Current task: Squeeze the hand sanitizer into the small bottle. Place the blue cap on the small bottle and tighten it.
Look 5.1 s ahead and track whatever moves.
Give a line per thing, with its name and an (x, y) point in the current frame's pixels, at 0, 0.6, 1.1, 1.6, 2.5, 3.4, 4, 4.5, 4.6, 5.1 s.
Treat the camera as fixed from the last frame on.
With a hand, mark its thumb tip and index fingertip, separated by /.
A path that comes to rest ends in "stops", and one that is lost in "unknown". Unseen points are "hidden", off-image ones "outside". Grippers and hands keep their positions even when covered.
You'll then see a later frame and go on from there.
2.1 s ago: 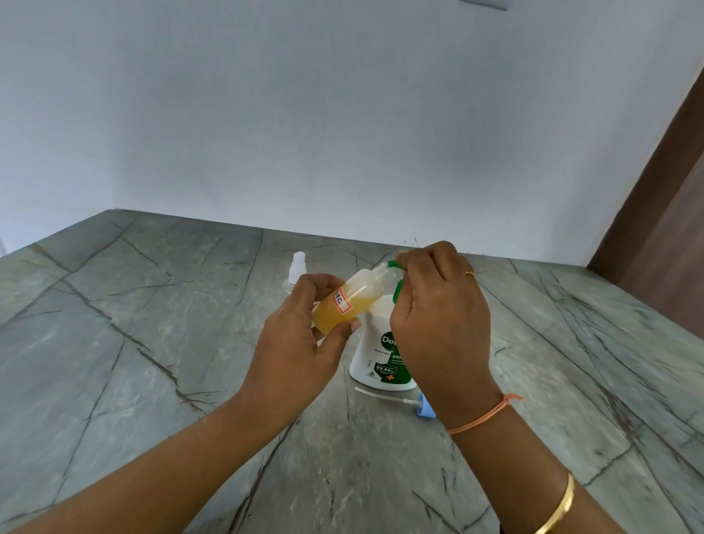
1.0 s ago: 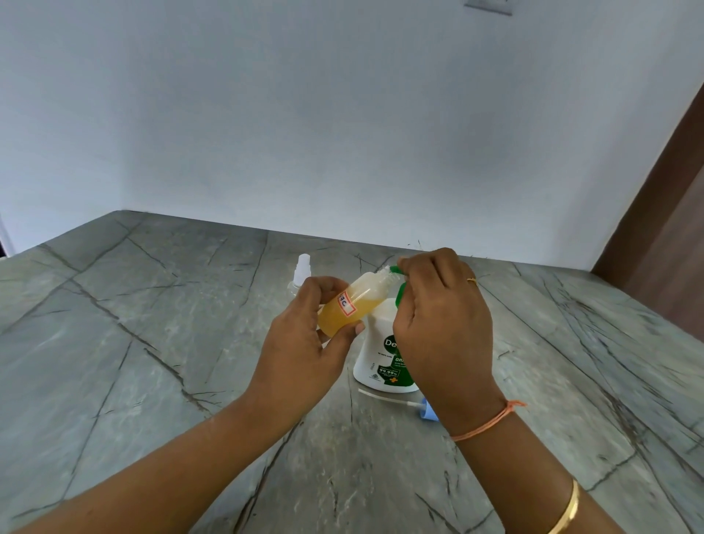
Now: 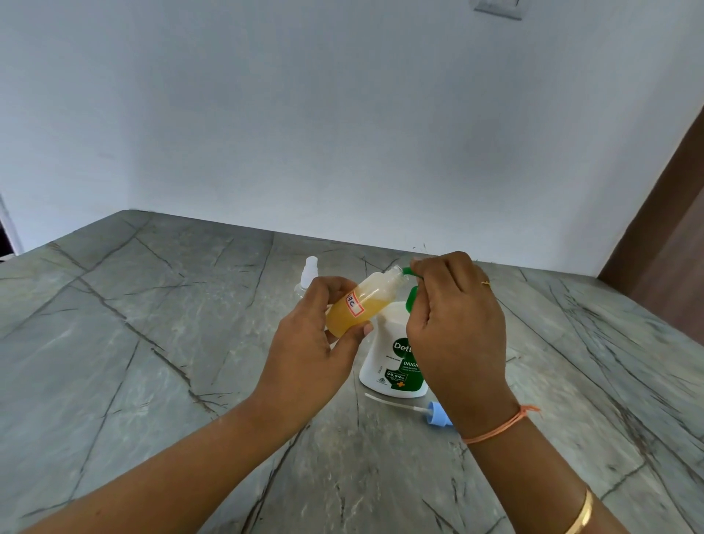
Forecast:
small bottle with yellow liquid: (362, 302) (360, 303) (362, 305) (362, 306) (334, 338) (330, 383) (332, 388) stops
blue spray cap: (439, 415) (439, 415) (439, 415) (439, 415) (439, 415) (439, 415) (436, 401) (434, 370) (434, 365) (362, 315)
left hand: (374, 324)/(361, 292) (373, 325)/(360, 293) (372, 327)/(360, 294) (372, 328)/(361, 299) (349, 357)/(341, 329) (354, 401)/(330, 360) (356, 413)/(328, 368) stops
right hand: (427, 297)/(420, 274) (429, 294)/(421, 274) (429, 295)/(422, 274) (428, 293)/(421, 273) (409, 279)/(410, 253) (407, 377)/(409, 374) (418, 395)/(411, 378) (418, 370)/(413, 354) (419, 365)/(414, 350) (350, 322)/(336, 312)

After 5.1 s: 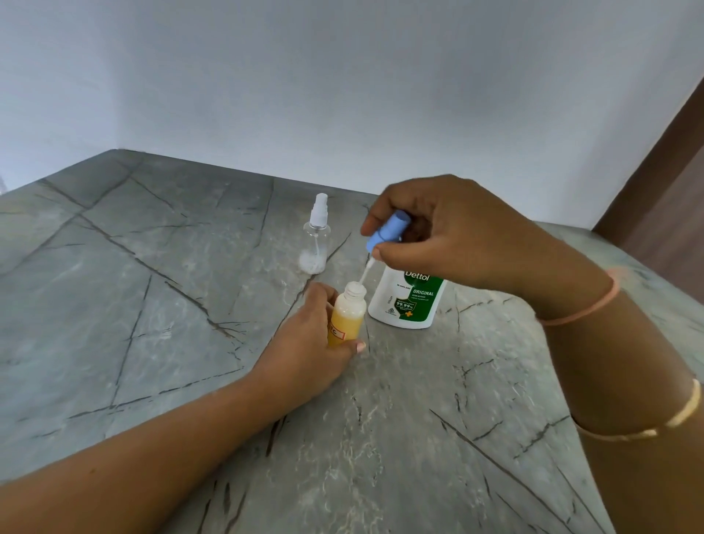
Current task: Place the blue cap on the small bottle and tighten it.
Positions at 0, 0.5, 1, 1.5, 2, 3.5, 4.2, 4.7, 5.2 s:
blue spray cap: (387, 233) (369, 260) (358, 273) (357, 274) (356, 277) (359, 281) stops
left hand: (369, 338)/(343, 297) (369, 336)/(344, 297) (369, 334)/(344, 295) (369, 336)/(343, 294) (368, 336)/(341, 310) (355, 337)/(343, 314) (368, 342)/(358, 272) (364, 342)/(350, 309) (368, 345)/(353, 302)
right hand: (374, 243)/(360, 234) (357, 261)/(342, 248) (350, 274)/(332, 257) (337, 283)/(326, 250) (337, 288)/(350, 250) (340, 288)/(344, 277) (359, 291)/(336, 265) (338, 300)/(359, 243) (358, 298)/(366, 239)

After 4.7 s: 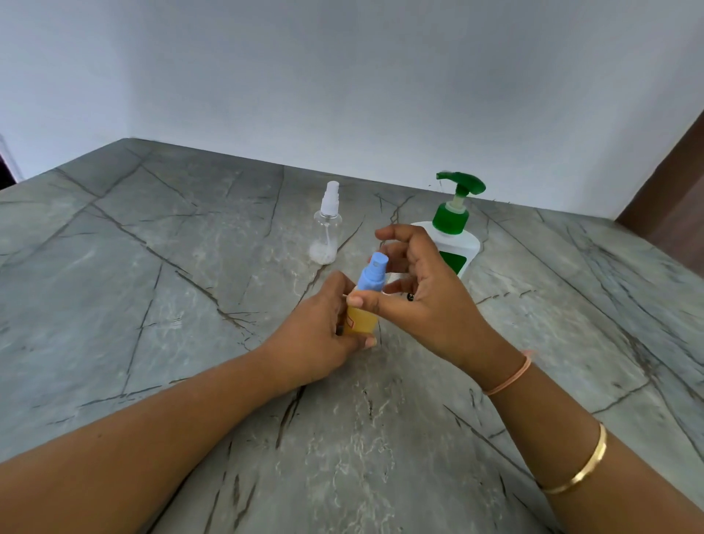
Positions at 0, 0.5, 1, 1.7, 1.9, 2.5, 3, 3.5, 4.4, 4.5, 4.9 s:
right hand: (350, 292)/(372, 233) (371, 290)/(380, 229) (357, 289)/(378, 226) (362, 282)/(378, 241) (365, 281)/(381, 237) (374, 270)/(377, 219) (367, 279)/(366, 230) (363, 288)/(370, 220) (361, 282)/(366, 266) (353, 282)/(375, 268) (353, 284)/(373, 268)

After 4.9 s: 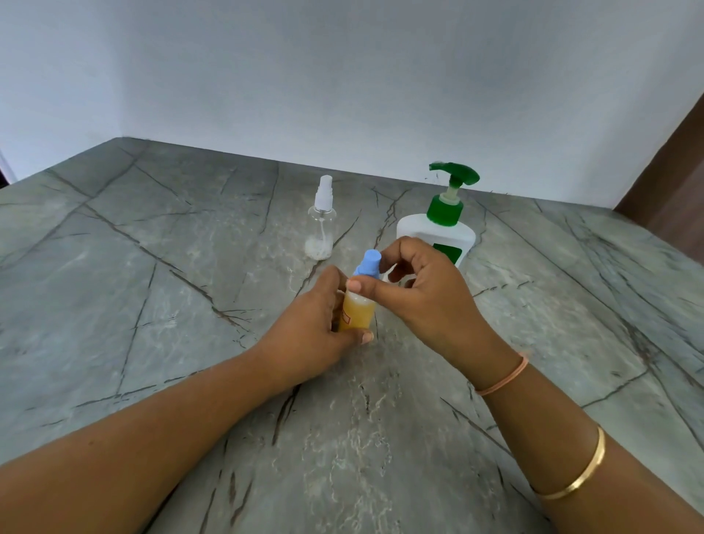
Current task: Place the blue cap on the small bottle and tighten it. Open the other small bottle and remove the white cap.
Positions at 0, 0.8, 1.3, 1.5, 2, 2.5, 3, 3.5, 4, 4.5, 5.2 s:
small bottle with yellow liquid: (357, 310) (358, 306) (358, 310) (361, 312) (363, 309) (362, 310) (353, 310) (335, 255) (331, 241) (331, 239) (350, 234)
blue spray cap: (368, 265) (366, 267) (373, 270) (374, 274) (373, 267) (372, 268) (368, 266) (351, 211) (349, 194) (351, 196) (355, 198)
left hand: (374, 330)/(355, 293) (375, 329)/(360, 291) (373, 329)/(366, 297) (370, 329)/(375, 269) (370, 327)/(373, 273) (370, 326)/(368, 301) (372, 323)/(366, 297) (318, 283)/(301, 238) (297, 264)/(288, 241) (298, 264)/(289, 242) (343, 243)/(299, 189)
right hand: (348, 278)/(368, 263) (359, 277)/(355, 254) (358, 286)/(354, 258) (363, 294)/(347, 256) (361, 286)/(351, 258) (360, 286)/(356, 260) (354, 281)/(357, 253) (350, 225)/(345, 201) (343, 213)/(348, 185) (348, 222)/(365, 164) (332, 261)/(363, 199)

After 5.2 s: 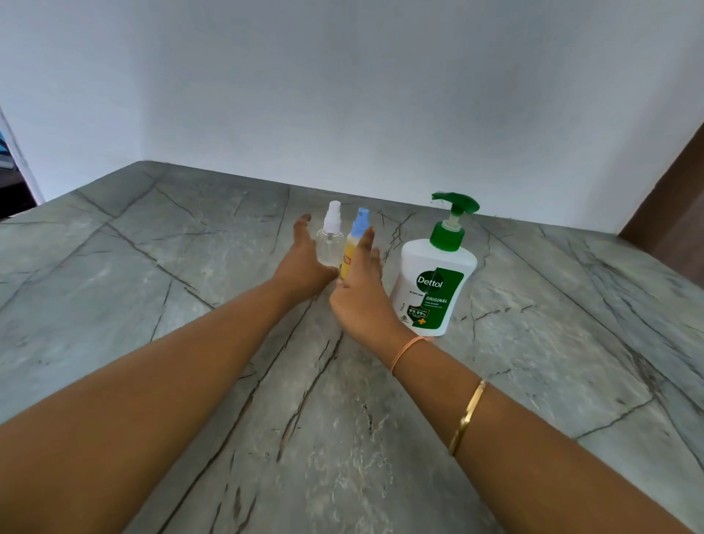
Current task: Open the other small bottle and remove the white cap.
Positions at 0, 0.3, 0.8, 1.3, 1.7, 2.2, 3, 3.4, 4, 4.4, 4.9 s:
small clear bottle: (328, 250) (326, 256) (330, 298) (352, 334) stops
white spray cap: (332, 217) (330, 222) (342, 254) (363, 284) stops
left hand: (350, 265)/(309, 213) (340, 265)/(318, 245) (355, 310)/(334, 282) (369, 341)/(356, 301) (368, 343)/(359, 306) (368, 346)/(360, 309) (368, 348)/(362, 309) (368, 347)/(360, 310) (369, 351)/(356, 299) (369, 353)/(358, 294) (372, 352)/(364, 292)
right hand: (339, 282)/(369, 224) (337, 285)/(365, 230) (325, 270)/(351, 254) (337, 296)/(363, 294) (339, 298)/(354, 286) (339, 301)/(367, 258) (339, 302)/(379, 234) (343, 295)/(377, 235) (348, 298)/(367, 235) (352, 293)/(362, 235) (340, 291)/(355, 245)

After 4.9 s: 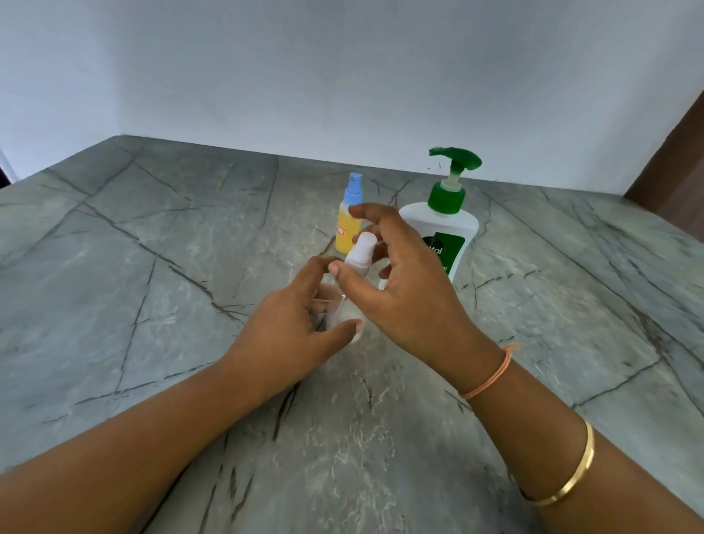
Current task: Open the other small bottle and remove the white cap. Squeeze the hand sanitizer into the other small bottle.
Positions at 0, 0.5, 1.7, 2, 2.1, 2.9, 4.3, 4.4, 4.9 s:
small clear bottle: (344, 309) (347, 302) (343, 297) (344, 295) (344, 293) (380, 198) (386, 189) (385, 186) (381, 177)
white spray cap: (361, 252) (464, 185) (437, 322) stops
left hand: (369, 324)/(358, 262) (372, 326)/(354, 264) (368, 320)/(355, 255) (368, 318)/(355, 254) (366, 318)/(353, 253) (391, 221)/(375, 180) (404, 212)/(390, 151) (402, 206)/(388, 143) (392, 199)/(377, 140)
right hand: (332, 261)/(346, 210) (432, 189)/(450, 167) (421, 302)/(432, 292) (434, 273)/(440, 273) (440, 260)/(445, 262) (455, 139)/(446, 137) (452, 172)/(441, 161) (453, 159)/(440, 152) (453, 171)/(440, 163)

